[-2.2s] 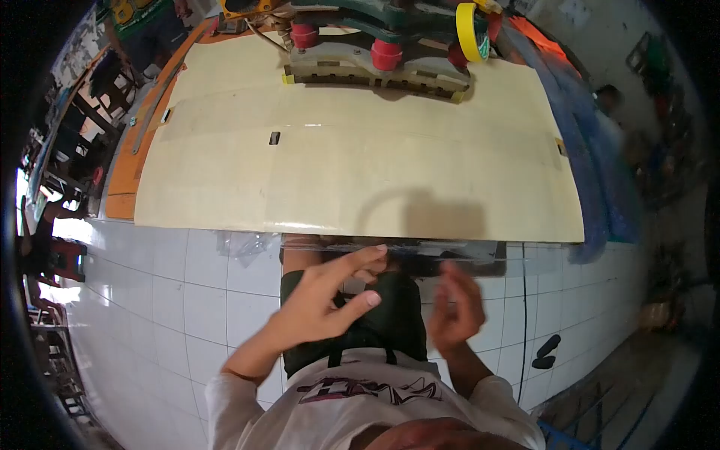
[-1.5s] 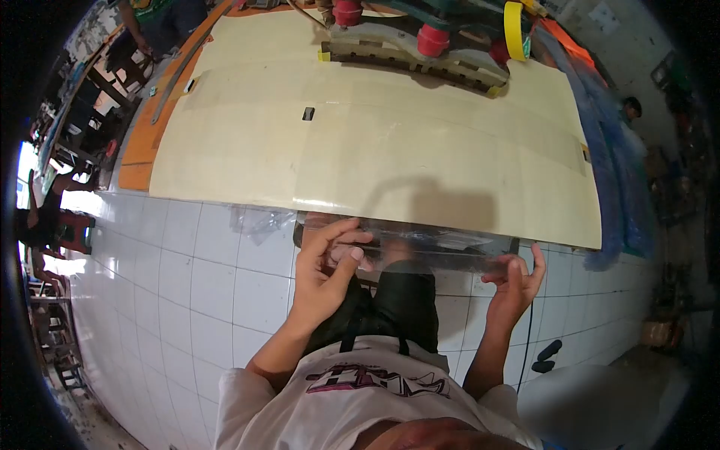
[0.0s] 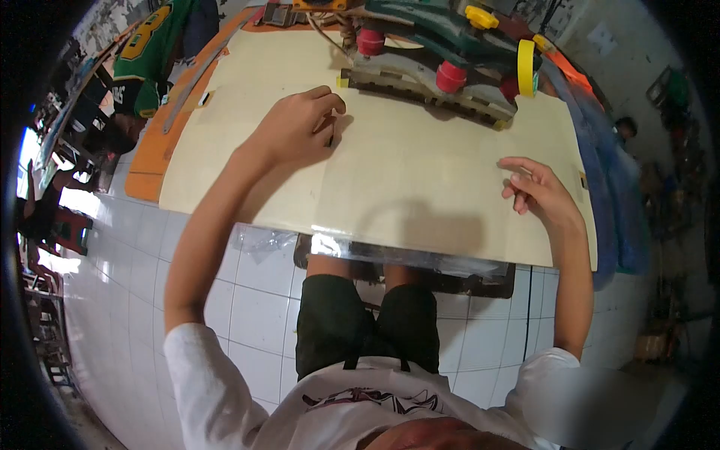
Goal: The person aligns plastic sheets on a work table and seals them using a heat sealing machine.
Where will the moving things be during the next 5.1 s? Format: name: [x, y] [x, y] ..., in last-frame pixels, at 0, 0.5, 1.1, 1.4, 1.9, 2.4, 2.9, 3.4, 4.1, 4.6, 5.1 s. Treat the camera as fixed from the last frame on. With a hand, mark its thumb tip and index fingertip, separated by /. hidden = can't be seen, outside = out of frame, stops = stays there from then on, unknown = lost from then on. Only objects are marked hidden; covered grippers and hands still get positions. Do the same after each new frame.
clear plastic sheet: [416, 197] [412, 188] [404, 187] [405, 187] [403, 187] [404, 188] [406, 182] [411, 181] [411, 183] [415, 183] [417, 179]
left hand: [329, 121]/[336, 107] [332, 110]/[343, 104] [335, 110]/[343, 104] [336, 107]/[343, 101] [337, 108]/[343, 103] [336, 109]/[342, 105] [339, 107]/[345, 102] [340, 107]/[347, 102] [340, 106]/[346, 100] [338, 106]/[344, 102] [287, 152]/[294, 143]
right hand: [513, 174]/[503, 167] [498, 153]/[492, 148] [493, 155]/[490, 151] [493, 153]/[489, 150] [495, 154]/[491, 148] [495, 154]/[491, 148] [495, 150]/[492, 146] [495, 152]/[492, 148] [496, 153]/[493, 148] [499, 150]/[495, 148] [543, 197]/[539, 199]

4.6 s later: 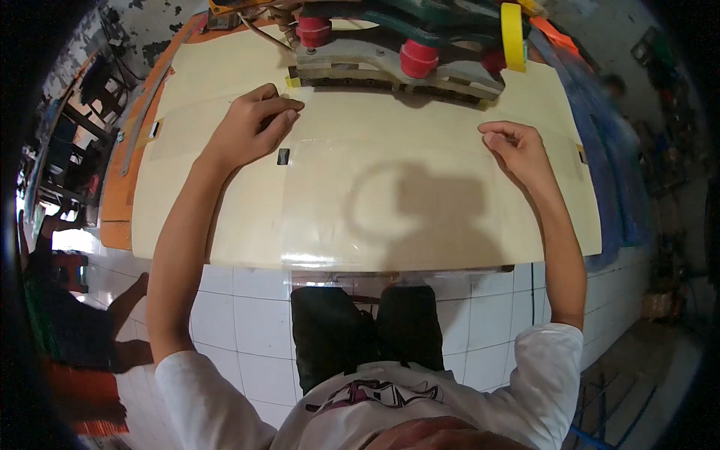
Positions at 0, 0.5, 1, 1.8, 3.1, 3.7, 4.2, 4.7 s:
left hand: [288, 114]/[295, 108] [234, 187]/[241, 173] [197, 216]/[202, 211] [196, 214]/[199, 210] [195, 217]/[198, 213] [199, 215]/[200, 211] stops
right hand: [486, 135]/[480, 132] [541, 189]/[536, 191] [564, 212]/[558, 210] [563, 213]/[557, 212] [579, 177]/[583, 175] [562, 156]/[573, 155] [638, 244]/[644, 239] [512, 156]/[518, 129]

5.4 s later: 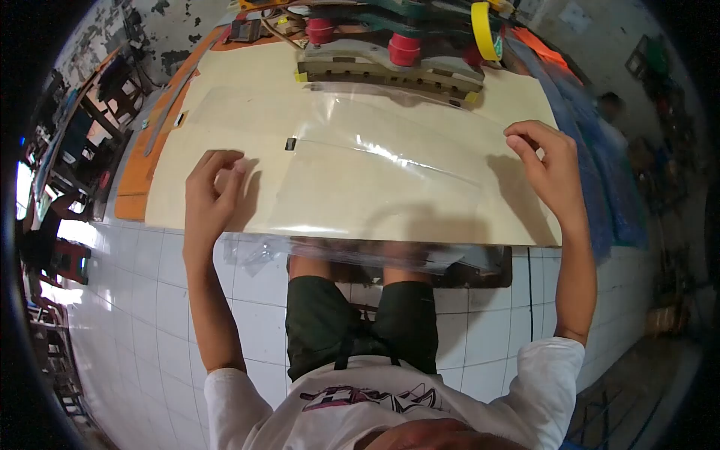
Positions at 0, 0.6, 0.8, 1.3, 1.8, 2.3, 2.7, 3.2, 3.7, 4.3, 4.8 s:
clear plastic sheet: [385, 174] [411, 185] [409, 190] [404, 172] [401, 175] [389, 181] [381, 198] [362, 263] [422, 287] [401, 197] [379, 180]
left hand: [238, 165]/[239, 157] [287, 111]/[303, 89] [284, 114]/[279, 118] [257, 112]/[252, 126] [269, 112]/[262, 120] [246, 120]/[259, 106] [262, 118]/[258, 117] [410, 231]/[407, 215] [453, 235]/[461, 180] [275, 93]/[270, 103] [265, 100]/[266, 103]
right hand: [513, 141]/[513, 138] [559, 164]/[554, 161] [574, 170]/[567, 166] [595, 160]/[584, 167] [586, 157]/[578, 165] [585, 156]/[578, 164] [598, 221]/[571, 226] [426, 272]/[404, 275] [552, 196]/[548, 182] [551, 145]/[553, 143] [485, 122]/[493, 127]

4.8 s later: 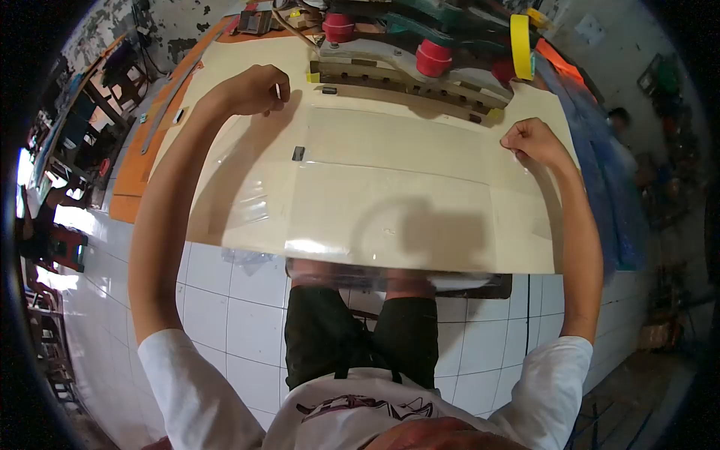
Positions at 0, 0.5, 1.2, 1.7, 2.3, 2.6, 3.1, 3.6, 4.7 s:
left hand: [272, 102]/[274, 105] [283, 94]/[285, 92] [284, 93]/[286, 90] [286, 91]/[288, 88] [284, 90]/[284, 88] [286, 92]/[284, 87] [286, 92]/[285, 86] [287, 92]/[286, 85] [291, 93]/[277, 92]

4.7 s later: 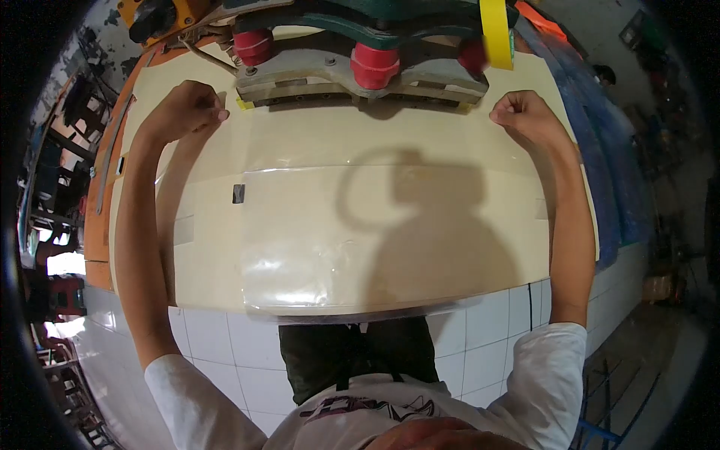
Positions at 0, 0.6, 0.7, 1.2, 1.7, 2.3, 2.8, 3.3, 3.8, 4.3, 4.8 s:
clear plastic sheet: [362, 205] [361, 204] [363, 204] [363, 188] [356, 214] [356, 214] [356, 214] [356, 214] [359, 216] [335, 324] [361, 324]
left hand: [223, 114]/[207, 118] [223, 114]/[210, 117] [224, 114]/[211, 117] [222, 113]/[211, 117] [132, 246]/[129, 239] [132, 263]/[138, 255] [131, 262]/[138, 254] [132, 263]/[138, 254] [132, 263]/[138, 252] [149, 261]/[142, 243] [368, 242]/[362, 209]
right hand: [491, 115]/[500, 118] [491, 115]/[500, 119] [491, 115]/[500, 119] [497, 110]/[503, 117] [577, 223]/[575, 215] [563, 248]/[558, 247] [563, 247]/[558, 247] [571, 237]/[565, 237] [535, 123]/[546, 137] [571, 277]/[570, 271] [634, 323]/[642, 311]

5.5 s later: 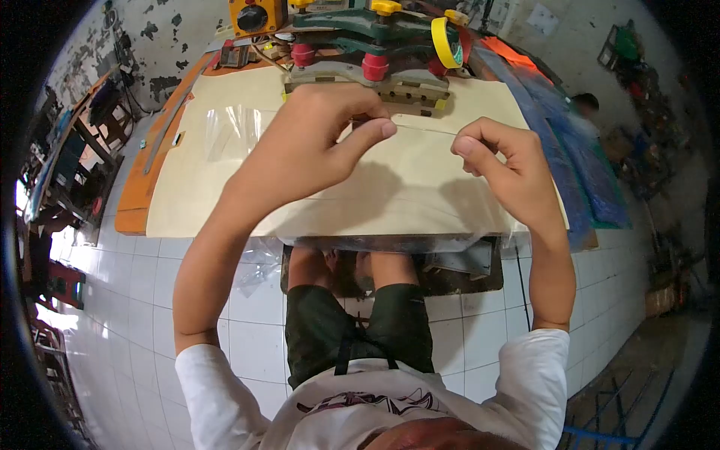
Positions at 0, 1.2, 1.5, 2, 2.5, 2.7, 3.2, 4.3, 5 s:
clear plastic sheet: [371, 186] [402, 216] [389, 256] [407, 317] [372, 230] [372, 200] [369, 188] stops
left hand: [390, 127]/[377, 123] [342, 125]/[341, 115] [441, 150]/[457, 134] [474, 263]/[484, 205] [314, 144]/[305, 149] [293, 140]/[289, 142] [248, 122]/[259, 112] [254, 125]/[261, 119] [259, 123]/[260, 114]
right hand: [459, 144]/[461, 150] [534, 260]/[522, 251] [465, 215]/[447, 222] [537, 220]/[535, 209] [523, 177]/[527, 167] [500, 172]/[502, 170] [524, 145]/[521, 142] [461, 131]/[451, 117] [446, 172]/[446, 142]

